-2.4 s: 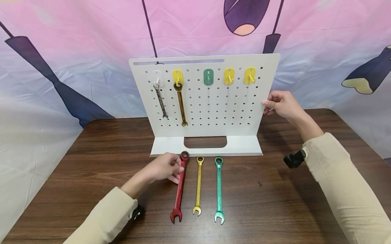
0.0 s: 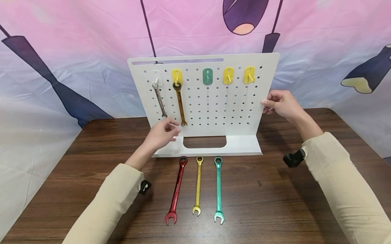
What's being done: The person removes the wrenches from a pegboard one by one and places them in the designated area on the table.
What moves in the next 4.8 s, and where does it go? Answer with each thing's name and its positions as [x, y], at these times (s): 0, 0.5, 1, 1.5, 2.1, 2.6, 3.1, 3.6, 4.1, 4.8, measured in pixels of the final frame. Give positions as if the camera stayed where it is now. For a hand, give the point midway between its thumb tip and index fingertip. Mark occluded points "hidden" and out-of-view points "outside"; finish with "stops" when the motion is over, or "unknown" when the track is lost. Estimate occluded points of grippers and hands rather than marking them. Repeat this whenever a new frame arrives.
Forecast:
shiny gold wrench: [180, 104] [180, 104] [180, 104] [180, 105] [180, 109] [181, 112] [181, 113] [181, 112] [177, 122] [167, 149]
left hand: [175, 128] [175, 113] [176, 104] [175, 102] [175, 102] [175, 103] [175, 102] [175, 101] [171, 111] [161, 138]

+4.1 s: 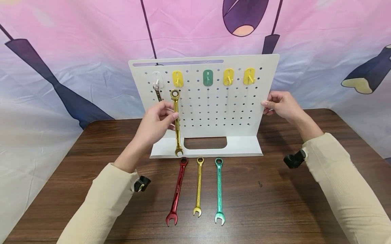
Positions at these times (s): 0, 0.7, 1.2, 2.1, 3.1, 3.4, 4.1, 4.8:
shiny gold wrench: [177, 123] [167, 150] [163, 172] [159, 186] stops
left hand: [172, 112] [162, 139] [160, 159] [158, 175] [156, 172] [156, 166] [158, 140] [155, 111]

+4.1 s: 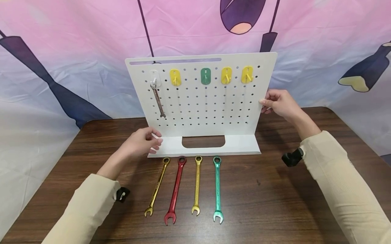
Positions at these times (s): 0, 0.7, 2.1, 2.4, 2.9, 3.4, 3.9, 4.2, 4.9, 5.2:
small silver wrench: [158, 100] [158, 100] [157, 107] [156, 108] [154, 106] [155, 109] [154, 133] [152, 149] [145, 180] [145, 179]
left hand: [156, 139] [153, 109] [151, 100] [150, 99] [149, 96] [150, 100] [150, 126] [149, 143] [143, 174] [143, 174]

